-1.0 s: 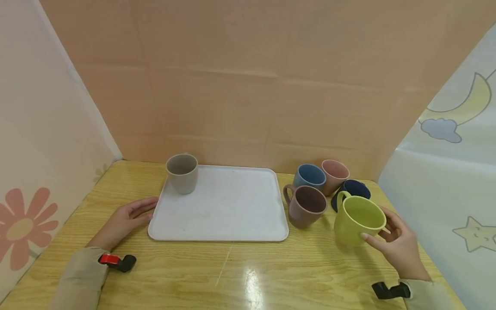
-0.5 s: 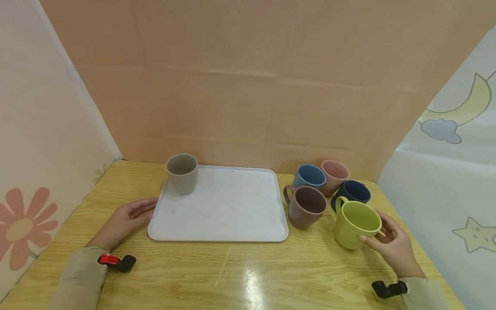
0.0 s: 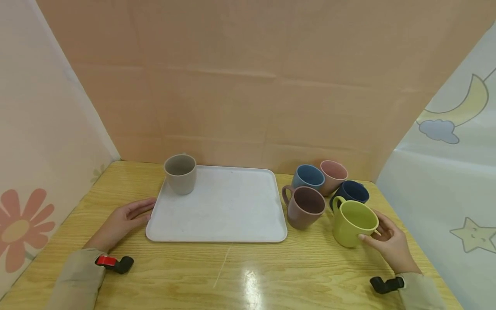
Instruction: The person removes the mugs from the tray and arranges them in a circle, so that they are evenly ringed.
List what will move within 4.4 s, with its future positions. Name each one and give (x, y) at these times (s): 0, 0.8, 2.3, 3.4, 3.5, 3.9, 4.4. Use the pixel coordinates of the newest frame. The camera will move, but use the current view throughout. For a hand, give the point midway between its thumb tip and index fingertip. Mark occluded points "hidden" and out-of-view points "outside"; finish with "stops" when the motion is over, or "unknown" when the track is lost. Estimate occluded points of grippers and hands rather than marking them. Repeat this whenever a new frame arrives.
right hand: (371, 223) (375, 220) (313, 177) (208, 174) (201, 176) (189, 173) (183, 171)

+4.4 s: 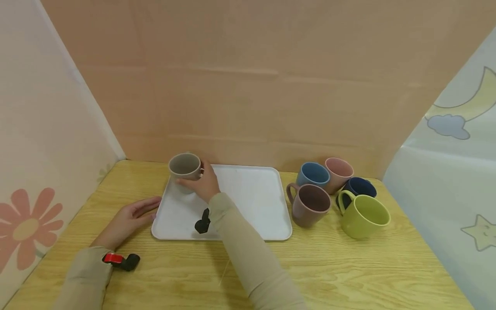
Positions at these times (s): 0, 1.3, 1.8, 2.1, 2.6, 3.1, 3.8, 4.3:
gray-beige mug: (185, 172) (207, 192) (225, 199) (245, 210) (287, 225) (332, 244) (346, 239) (343, 236)
right hand: (187, 170) (209, 191) (229, 199) (251, 210) (296, 228) (346, 249) (360, 242) (356, 237)

